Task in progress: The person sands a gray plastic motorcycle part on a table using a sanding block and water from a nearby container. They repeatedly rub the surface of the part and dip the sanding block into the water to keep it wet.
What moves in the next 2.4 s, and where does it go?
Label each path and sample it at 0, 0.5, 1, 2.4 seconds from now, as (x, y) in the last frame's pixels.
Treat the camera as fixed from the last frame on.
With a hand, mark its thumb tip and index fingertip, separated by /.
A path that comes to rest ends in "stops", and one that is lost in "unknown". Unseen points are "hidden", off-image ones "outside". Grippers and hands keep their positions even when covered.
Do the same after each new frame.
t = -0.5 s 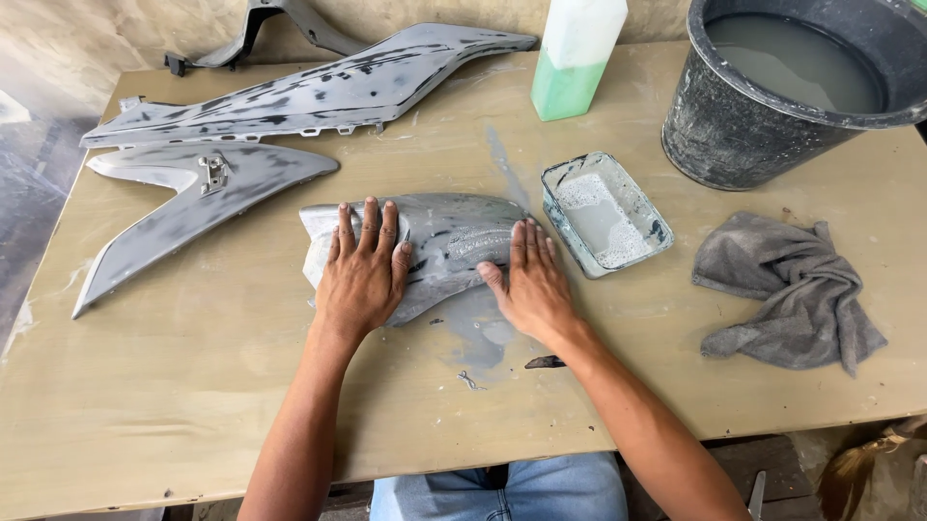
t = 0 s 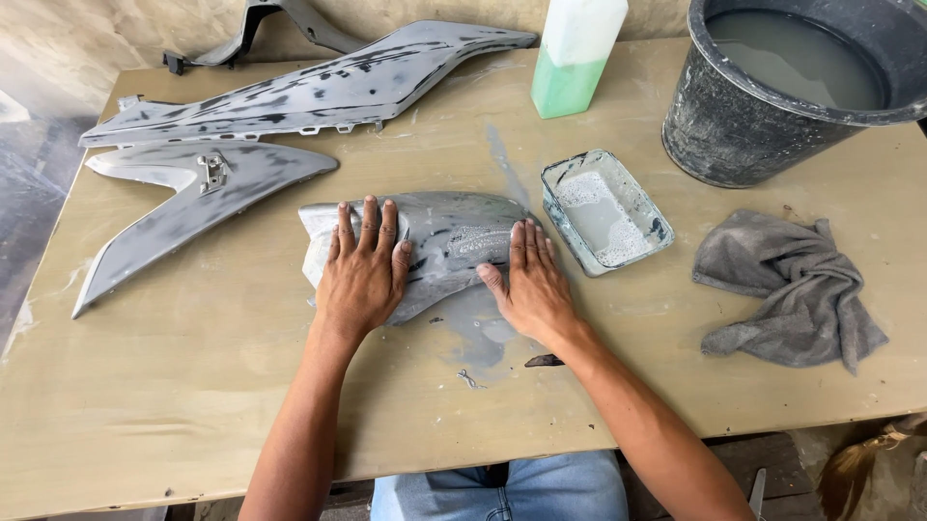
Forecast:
right hand: (482, 267)/(519, 227) (475, 274)/(514, 233) (474, 284)/(519, 241) (469, 281)/(508, 234)

